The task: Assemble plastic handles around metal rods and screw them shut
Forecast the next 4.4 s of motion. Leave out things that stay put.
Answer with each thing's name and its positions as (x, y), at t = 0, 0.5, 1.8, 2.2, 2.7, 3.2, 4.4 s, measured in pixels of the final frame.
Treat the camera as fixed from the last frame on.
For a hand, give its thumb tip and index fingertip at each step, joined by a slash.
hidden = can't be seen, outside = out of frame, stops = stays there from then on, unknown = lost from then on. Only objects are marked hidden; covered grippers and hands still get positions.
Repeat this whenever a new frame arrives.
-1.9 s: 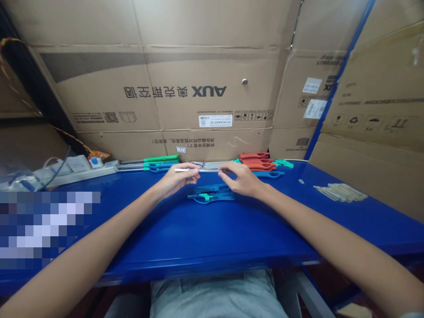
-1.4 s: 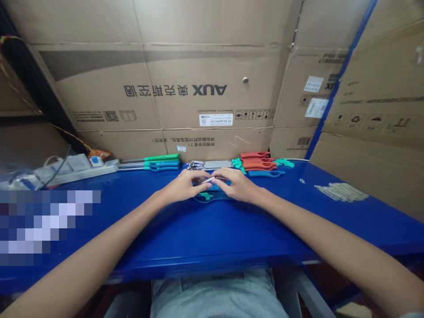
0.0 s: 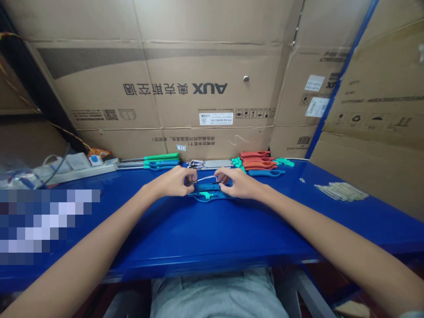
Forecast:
metal rod with wire end: (197, 180) (192, 188) (195, 191) (199, 191) stops
left hand: (191, 187)/(193, 185) (189, 193)/(190, 194) (200, 198)/(204, 195) (205, 197)/(205, 194) stops
right hand: (221, 185)/(213, 178) (221, 191)/(214, 191) (225, 198)/(218, 198) (224, 192)/(217, 193) (224, 193)/(217, 194) (223, 195)/(216, 196) (222, 196)/(212, 197)

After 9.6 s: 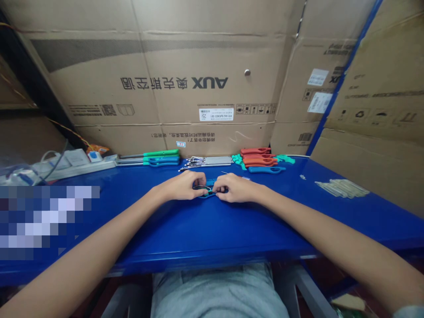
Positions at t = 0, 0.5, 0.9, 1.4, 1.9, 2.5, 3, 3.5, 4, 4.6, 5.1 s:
metal rod with wire end: (200, 187) (201, 188) (201, 190) (198, 190) (182, 193) (181, 192) (180, 193) (181, 192) (186, 189) (187, 188) (189, 188)
left hand: (207, 192)/(204, 190) (205, 193)/(204, 188) (201, 196)/(202, 194) (194, 191)/(202, 194) (198, 189)/(205, 190) (200, 188)/(202, 191) (199, 189)/(200, 190) (196, 188)/(199, 189) (197, 187)/(200, 188) (201, 186)/(200, 189) (200, 184)/(203, 188)
right hand: (220, 195)/(216, 196) (219, 195)/(215, 198) (219, 197)/(215, 196) (212, 201)/(208, 193) (214, 198)/(209, 187) stops

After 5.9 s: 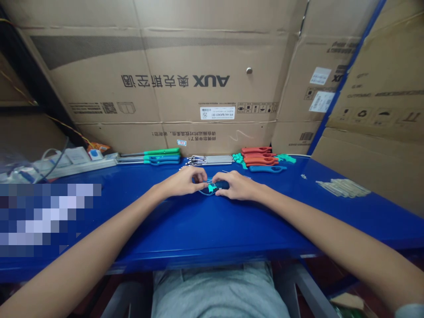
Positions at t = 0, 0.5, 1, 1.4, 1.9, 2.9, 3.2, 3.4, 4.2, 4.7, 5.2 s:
metal rod with wire end: (191, 185) (192, 185) (192, 186) (192, 185) (194, 186) (178, 196) (177, 196) (178, 194) (182, 189) stops
left hand: (209, 186)/(206, 185) (208, 188)/(206, 190) (208, 187)/(206, 189) (208, 187)/(207, 188) (208, 187)/(209, 188) (199, 198)/(200, 191) (199, 195)/(199, 189) (200, 197)/(197, 187) (197, 191)/(197, 188) stops
right hand: (217, 194)/(211, 185) (217, 193)/(209, 187) (217, 191)/(210, 187) (217, 191)/(210, 187) (214, 191)/(211, 187) (216, 187)/(217, 187) stops

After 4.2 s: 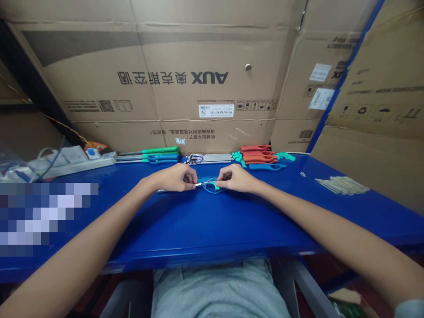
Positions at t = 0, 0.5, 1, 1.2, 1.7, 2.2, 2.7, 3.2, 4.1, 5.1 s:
left hand: (196, 190)/(196, 187) (196, 188)/(196, 188) (196, 189)/(196, 187) (196, 190)/(196, 186) (197, 191)/(194, 186) (198, 189)/(198, 181) (209, 185)/(206, 187) (207, 184)/(206, 188) (204, 183)/(203, 190) (204, 185)/(199, 193)

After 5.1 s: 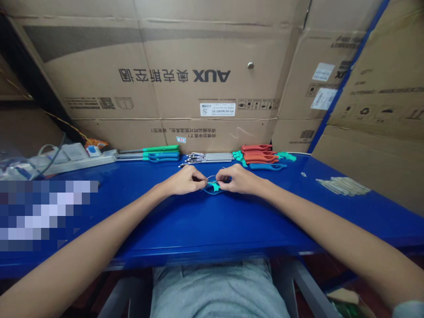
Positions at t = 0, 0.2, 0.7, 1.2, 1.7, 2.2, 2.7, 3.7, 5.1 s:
metal rod with wire end: (188, 187) (188, 187) (178, 196) (179, 194) (179, 193) (179, 191) (181, 190) stops
left hand: (205, 184)/(200, 192) (206, 185)/(200, 192) (207, 185)/(198, 192) (207, 187)/(208, 184) (197, 191)/(195, 192) (197, 191)/(194, 190) (198, 190)/(197, 193) (203, 191)/(204, 192) (203, 190)/(199, 190)

